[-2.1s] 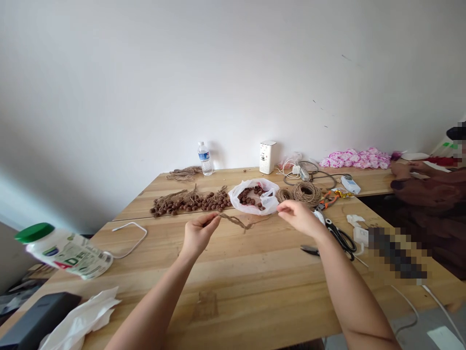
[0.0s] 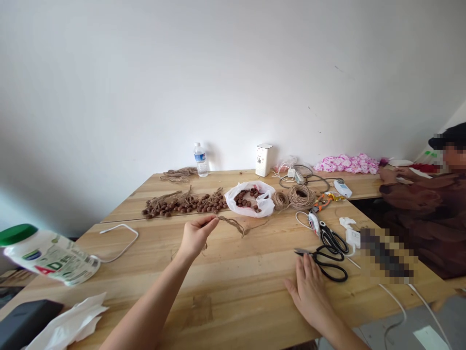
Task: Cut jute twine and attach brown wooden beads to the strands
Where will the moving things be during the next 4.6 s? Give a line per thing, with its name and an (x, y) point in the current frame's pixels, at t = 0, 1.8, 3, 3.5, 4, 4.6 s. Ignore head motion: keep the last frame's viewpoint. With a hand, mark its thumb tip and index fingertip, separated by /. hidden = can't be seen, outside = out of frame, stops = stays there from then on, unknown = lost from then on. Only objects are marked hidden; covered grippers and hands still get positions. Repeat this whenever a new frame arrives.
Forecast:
bundle of jute twine strands: (220, 218) (233, 213) (244, 228) (246, 234) (249, 234) (251, 239)
left hand: (219, 219)/(218, 218) (234, 213)/(234, 213) (245, 228)/(246, 231) (248, 237)/(251, 239) (244, 238)/(248, 237) (245, 246)/(257, 237)
right hand: (282, 280)/(292, 259) (216, 269)/(214, 269) (248, 230)/(243, 233) (245, 227)/(250, 230) (247, 230)/(252, 232) (250, 238)/(251, 241)

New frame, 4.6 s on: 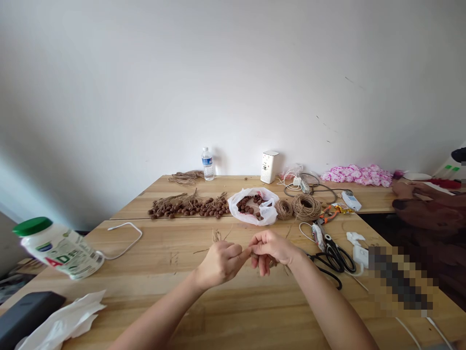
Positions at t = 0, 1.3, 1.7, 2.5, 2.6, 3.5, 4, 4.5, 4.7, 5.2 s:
bundle of jute twine strands: (250, 249) (241, 236) (241, 236) (247, 244) (246, 244) (250, 250) (241, 244) (224, 225) (229, 228) (241, 237)
left hand: (243, 256)/(256, 247) (241, 236)/(241, 240) (242, 236)/(240, 241) (243, 246)/(248, 247) (242, 243)/(244, 249) (244, 254)/(251, 253) (242, 245)/(241, 250) (221, 223)/(214, 234) (228, 226)/(226, 233) (242, 238)/(241, 244)
right hand: (248, 248)/(250, 252) (246, 241)/(242, 240) (248, 243)/(239, 244) (245, 240)/(249, 246) (244, 241)/(248, 246) (249, 250)/(252, 254) (246, 258)/(248, 261) unknown

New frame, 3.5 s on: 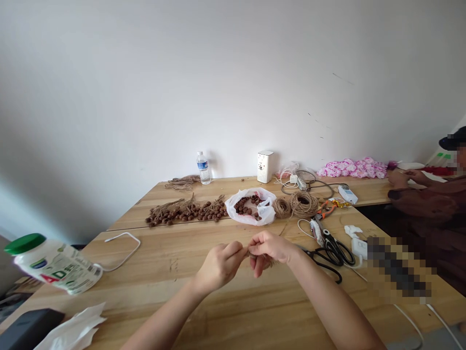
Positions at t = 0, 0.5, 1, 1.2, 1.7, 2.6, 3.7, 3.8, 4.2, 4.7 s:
bundle of jute twine strands: (248, 250) (239, 245) (220, 227) (226, 230) (238, 238) (240, 241) (247, 247) (240, 240) (228, 228) (237, 236)
left hand: (242, 255)/(249, 254) (239, 246)/(239, 251) (216, 226)/(211, 237) (224, 228)/(223, 235) (239, 240)/(239, 245) (242, 244)/(243, 248) (241, 252)/(250, 251) (237, 244)/(243, 243) (227, 228)/(228, 228) (237, 237)/(238, 243)

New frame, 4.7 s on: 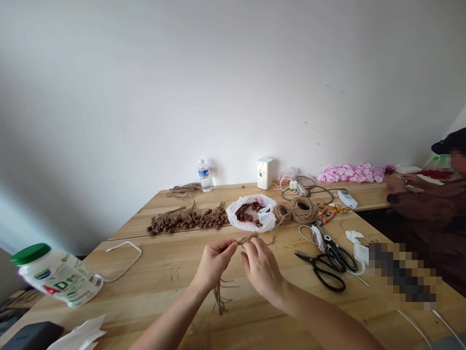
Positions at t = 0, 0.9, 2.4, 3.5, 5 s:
bundle of jute twine strands: (239, 242) (242, 249) (249, 256) (238, 246) (251, 258)
left hand: (239, 243)/(240, 249) (244, 249)/(247, 254) (245, 261)/(253, 257) (241, 245)/(242, 249) (245, 262)/(252, 261)
right hand: (246, 252)/(240, 249) (249, 247)/(241, 251) (245, 254)/(249, 261) (245, 253)/(237, 251) (248, 257)/(248, 256)

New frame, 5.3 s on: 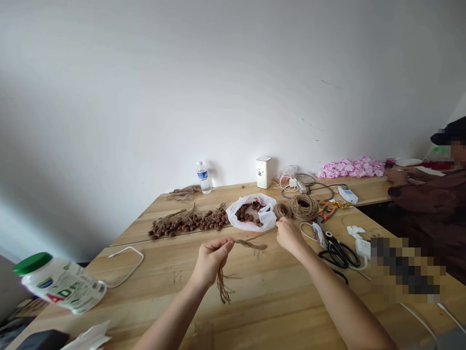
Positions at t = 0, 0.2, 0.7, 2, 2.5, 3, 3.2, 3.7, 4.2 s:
bundle of jute twine strands: (235, 241) (234, 240) (242, 245) (249, 254) (251, 259) (241, 246) (243, 249) (243, 249) (239, 246)
left hand: (235, 241)/(235, 244) (234, 239)/(233, 244) (241, 245)/(235, 252) (245, 259)/(251, 254) (245, 265)/(255, 257) unknown

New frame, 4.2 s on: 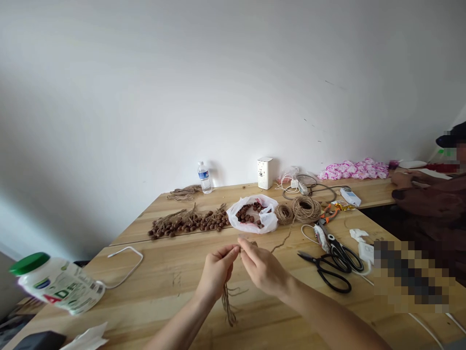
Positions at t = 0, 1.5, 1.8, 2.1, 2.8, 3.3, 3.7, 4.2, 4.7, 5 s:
bundle of jute twine strands: (239, 249) (242, 248) (240, 251) (241, 249) (244, 255) (247, 256) (254, 261) (236, 248) (231, 242) (238, 248)
left hand: (240, 245)/(240, 250) (241, 248)/(242, 248) (241, 247)/(241, 250) (241, 248)/(240, 250) (243, 254)/(249, 256) (242, 261)/(249, 257) (242, 266)/(254, 258) (231, 251)/(236, 250) (231, 243)/(233, 243) (240, 248)/(241, 255)
right hand: (245, 257)/(237, 259) (254, 245)/(251, 246) (245, 253)/(246, 254) (247, 253)/(243, 258) (250, 253)/(247, 259) (247, 255)/(248, 261) (252, 262)/(252, 267) (259, 255)/(261, 262) (240, 265)/(236, 261) (245, 253)/(244, 252)

